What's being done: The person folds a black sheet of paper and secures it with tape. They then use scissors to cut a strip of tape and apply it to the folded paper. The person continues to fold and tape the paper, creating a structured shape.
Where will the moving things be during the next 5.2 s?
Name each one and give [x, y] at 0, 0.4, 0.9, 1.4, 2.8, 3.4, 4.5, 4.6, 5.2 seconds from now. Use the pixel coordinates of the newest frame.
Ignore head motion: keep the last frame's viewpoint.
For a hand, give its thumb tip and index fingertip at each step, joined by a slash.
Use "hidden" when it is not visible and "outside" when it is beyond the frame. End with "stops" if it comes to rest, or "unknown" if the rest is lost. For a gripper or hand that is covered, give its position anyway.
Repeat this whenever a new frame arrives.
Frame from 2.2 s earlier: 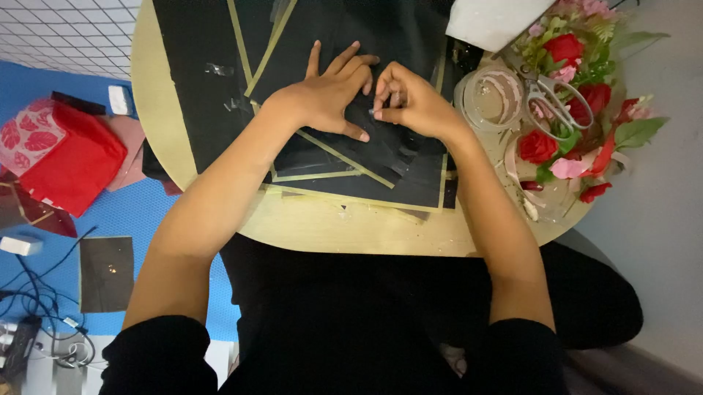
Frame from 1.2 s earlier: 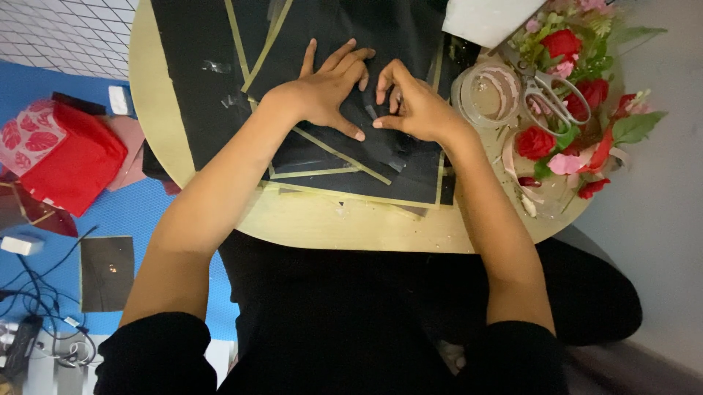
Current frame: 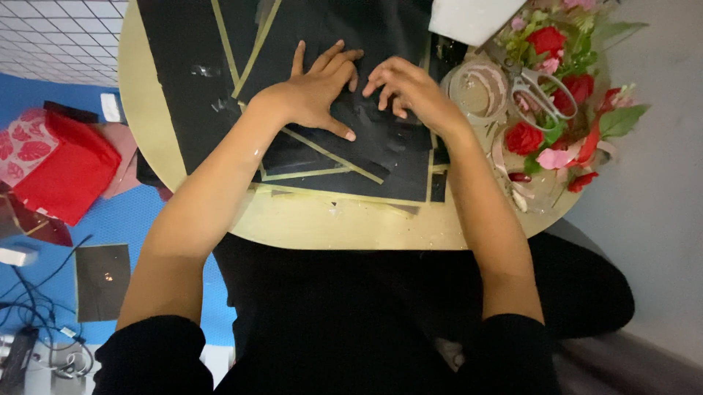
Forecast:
left hand: [343, 140]/[348, 83] [376, 85]/[381, 41] [382, 94]/[382, 87] [382, 87]/[386, 71] [380, 102]/[389, 92] [377, 96]/[384, 92] stops
right hand: [383, 74]/[371, 79] [444, 46]/[384, 42] [435, 43]/[371, 60] [388, 92]/[394, 66] [551, 191]/[550, 172] [568, 191]/[585, 183] [567, 198]/[584, 185] [557, 194]/[577, 181] [449, 98]/[470, 108]

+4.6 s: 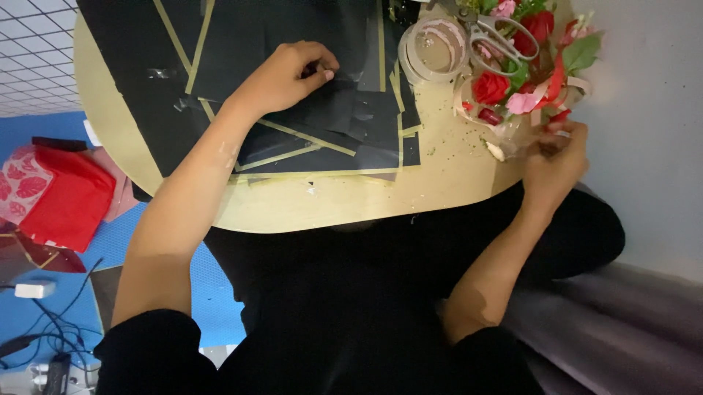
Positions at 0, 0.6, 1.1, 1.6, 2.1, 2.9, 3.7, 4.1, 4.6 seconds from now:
black gold-edged paper sheet: [281, 39] [281, 39] [281, 39] [281, 39] [281, 39] [266, 75] [259, 76] stops
roll of clear tape: [434, 49] [431, 44] [419, 96] [436, 88] stops
strip of clear tape: hidden hidden [221, 159] [253, 167] [285, 174] [349, 84] stops
left hand: [329, 73]/[333, 68] [328, 71]/[335, 65] [319, 46]/[331, 49] [332, 61]/[332, 60] [326, 62]/[332, 61] [342, 121]/[313, 57] [340, 132]/[326, 65] [328, 146]/[330, 94] [330, 149]/[331, 91]
right hand: [537, 146]/[554, 128] [408, 63]/[431, 70] [421, 42]/[423, 41] [226, 153]/[209, 146] [267, 181]/[266, 181] [371, 76]/[353, 75] [359, 79]/[343, 80] [356, 84]/[343, 77] [358, 103]/[340, 88]

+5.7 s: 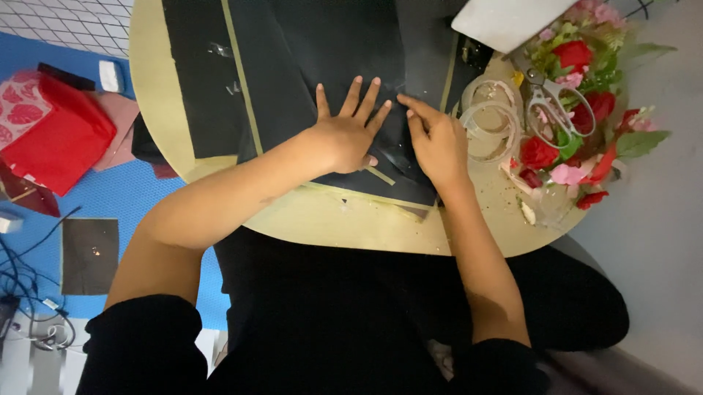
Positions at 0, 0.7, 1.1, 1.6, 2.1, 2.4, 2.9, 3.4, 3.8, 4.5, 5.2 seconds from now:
black gold-edged paper sheet: [324, 72] [412, 67] [381, 133] [368, 128] [372, 133] [373, 134] [367, 156] [377, 170] [386, 177] [375, 181] [383, 179]
strip of clear tape: [399, 94] hidden hidden hidden [452, 92] [456, 95] [430, 103] [422, 103] hidden hidden hidden
left hand: [371, 158]/[384, 104] [382, 78]/[403, 75] [388, 88]/[412, 79] [389, 82]/[387, 56] [387, 91]/[383, 69] [391, 91]/[389, 72] [417, 94]/[427, 32] [407, 120]/[415, 109] [417, 120]/[427, 109] [406, 130]/[415, 128] [409, 118]/[417, 115]
right hand: [417, 116]/[398, 98] [442, 105]/[452, 90] [453, 122]/[472, 98] [444, 133]/[453, 101] [454, 116]/[463, 92] [461, 104]/[474, 101] [427, 119]/[458, 97] [424, 105]/[432, 104] [435, 96]/[434, 102] [429, 107]/[432, 121] [423, 107]/[429, 104]

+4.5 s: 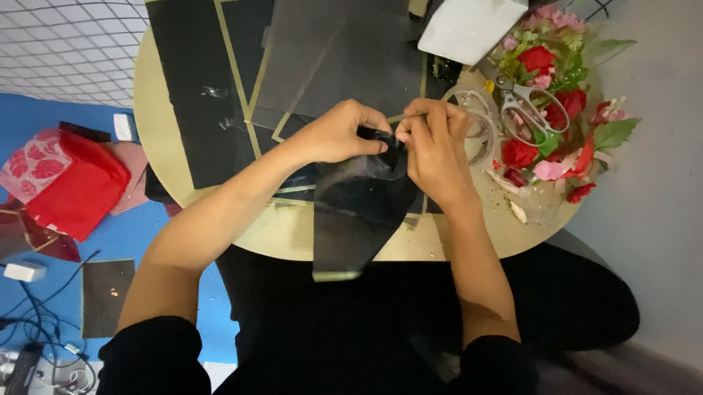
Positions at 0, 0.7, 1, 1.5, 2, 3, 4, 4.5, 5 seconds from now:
black gold-edged paper sheet: [360, 197] [366, 194] [367, 196] [362, 194] [376, 148] [444, 91] [501, 74] [500, 96] [477, 86]
strip of clear tape: hidden hidden hidden hidden hidden [476, 7] [503, 33] [519, 48] [613, 40]
left hand: [383, 147]/[392, 144] [384, 136]/[392, 132] [387, 140]/[394, 135] [381, 145]/[389, 138] [406, 93]/[410, 89] [472, 46]/[416, 35] [474, 48]/[508, 52] [461, 47]/[510, 51] [438, 22]/[491, 17]
right hand: [401, 124]/[406, 136] [394, 125]/[399, 122] [391, 130]/[401, 125] [399, 122]/[403, 127] [449, 69]/[438, 67] [461, 23]/[466, 16] [496, 56]/[500, 41] [540, 56]/[535, 50] [639, 47]/[658, 40]

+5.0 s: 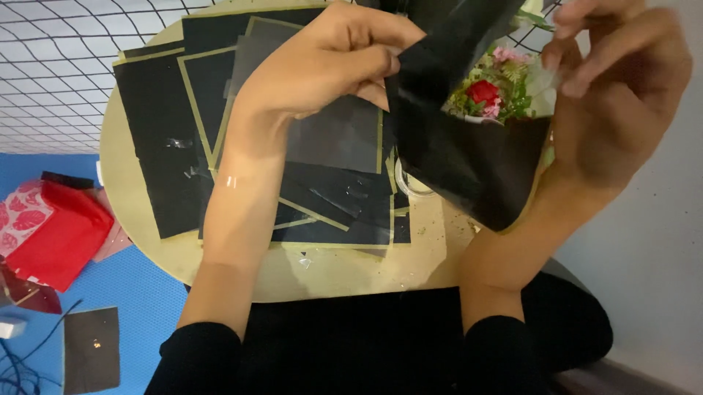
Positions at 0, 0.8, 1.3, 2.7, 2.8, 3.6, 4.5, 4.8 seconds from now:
black gold-edged paper sheet: [434, 121] [402, 115] [400, 149] [359, 193] [359, 190] [357, 191] [367, 174] [385, 167]
strip of clear tape: [549, 71] [515, 60] [488, 78] [447, 130] [447, 130] [442, 131] [441, 96] [439, 90]
left hand: [391, 68]/[438, 60] [412, 54]/[417, 65] [415, 81]/[433, 84] [407, 118]/[427, 115] [407, 120]/[428, 115] [410, 122]/[428, 121] [414, 107]/[429, 106] [432, 110]/[426, 93]
right hand: [573, 75]/[585, 71] [520, 66]/[535, 48] [496, 76]/[524, 60] [454, 121]/[465, 103] [453, 119]/[465, 100] [445, 131]/[462, 97] [440, 121]/[474, 22] [432, 112]/[466, 22]

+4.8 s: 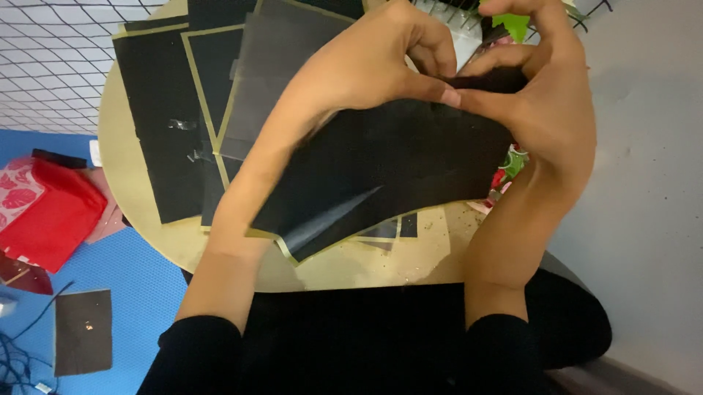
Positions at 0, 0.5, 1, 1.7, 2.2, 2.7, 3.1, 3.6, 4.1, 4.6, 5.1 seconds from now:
black gold-edged paper sheet: [395, 159] [381, 164] [395, 159] [441, 137] [435, 132] [441, 135] [433, 137] [431, 141] [410, 135] [400, 135] [407, 146]
strip of clear tape: [457, 83] [454, 72] [460, 78] [469, 68] [484, 51] hidden hidden hidden [462, 85] stops
left hand: [448, 103]/[443, 85] [438, 64]/[444, 76] [438, 82]/[451, 86] [411, 170]/[409, 147] [454, 96]/[479, 39] [472, 69]/[481, 45] [454, 76]/[459, 62] [453, 83]/[450, 71] [458, 49]/[457, 54] [462, 60]/[447, 58] [454, 71]/[435, 78]
right hand: [447, 105]/[490, 13] [455, 99]/[491, 7] [456, 109]/[489, 14] [478, 77]/[531, 11] [476, 67]/outside [468, 72]/outside [459, 83]/[533, 6] [458, 96]/[519, 14] [473, 87]/[509, 23] [451, 84]/[505, 21] [455, 109]/[540, 46]

